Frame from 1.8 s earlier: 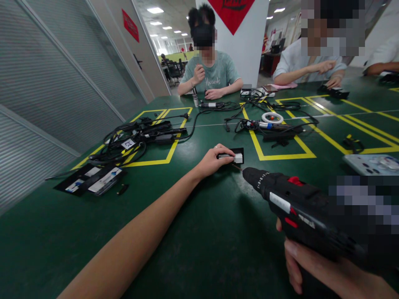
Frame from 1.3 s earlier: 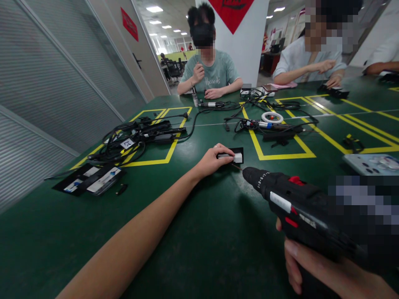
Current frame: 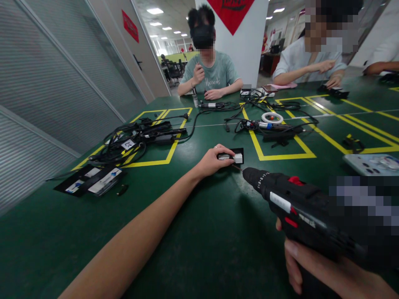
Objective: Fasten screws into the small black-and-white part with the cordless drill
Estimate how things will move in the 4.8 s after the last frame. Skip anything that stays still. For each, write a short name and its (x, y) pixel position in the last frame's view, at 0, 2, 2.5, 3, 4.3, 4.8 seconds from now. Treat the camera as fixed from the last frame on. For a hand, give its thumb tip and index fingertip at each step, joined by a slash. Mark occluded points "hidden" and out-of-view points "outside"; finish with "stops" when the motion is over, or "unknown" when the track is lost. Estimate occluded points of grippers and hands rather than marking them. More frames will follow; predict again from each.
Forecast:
black and red cordless drill: (316, 219) hidden hidden (279, 237) (255, 229) (255, 229)

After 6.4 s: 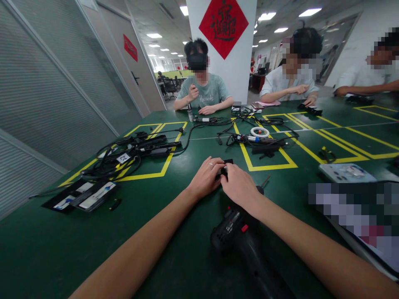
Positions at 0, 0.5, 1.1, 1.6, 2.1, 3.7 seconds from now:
white rectangular module: hidden hidden (224, 169) (221, 168) (229, 158) (219, 176)
black mounting bracket: (225, 167) (223, 169) (223, 172) (221, 173) (222, 171) (13, 269)
left hand: (222, 177)/(227, 167) (221, 177)/(228, 168) (227, 181)/(225, 161) (222, 173)/(221, 165) (225, 177)/(221, 167) (191, 192)/(185, 168)
right hand: (222, 175)/(225, 170) (218, 173)/(219, 164) (231, 160)/(230, 161) (228, 167)/(228, 163) (235, 157)/(236, 155) (224, 176)/(225, 171)

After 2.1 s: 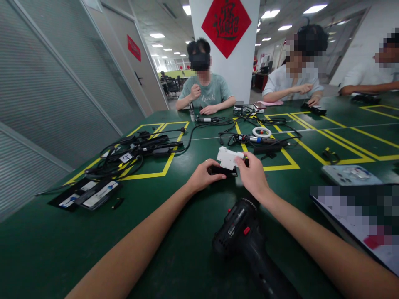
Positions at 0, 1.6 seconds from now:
white rectangular module: (230, 159) (219, 176)
black mounting bracket: (223, 172) (19, 265)
left hand: (226, 178)/(222, 167) (191, 192)/(186, 168)
right hand: (236, 158)/(237, 156) (225, 176)/(226, 171)

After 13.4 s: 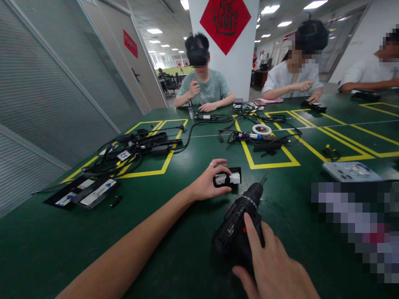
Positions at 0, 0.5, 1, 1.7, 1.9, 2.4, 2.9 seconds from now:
left hand: (230, 191)/(231, 174) (227, 190)/(236, 178) (227, 190)/(235, 178) (229, 189)/(235, 177) (229, 188)/(235, 177) (230, 184)/(235, 176) (231, 180)/(234, 173)
right hand: (247, 263)/(245, 218) (234, 181)/(229, 179) (237, 179)/(234, 179) (237, 179)/(233, 178) (241, 180)/(236, 176) (266, 271)/(257, 240) (254, 267)/(260, 224)

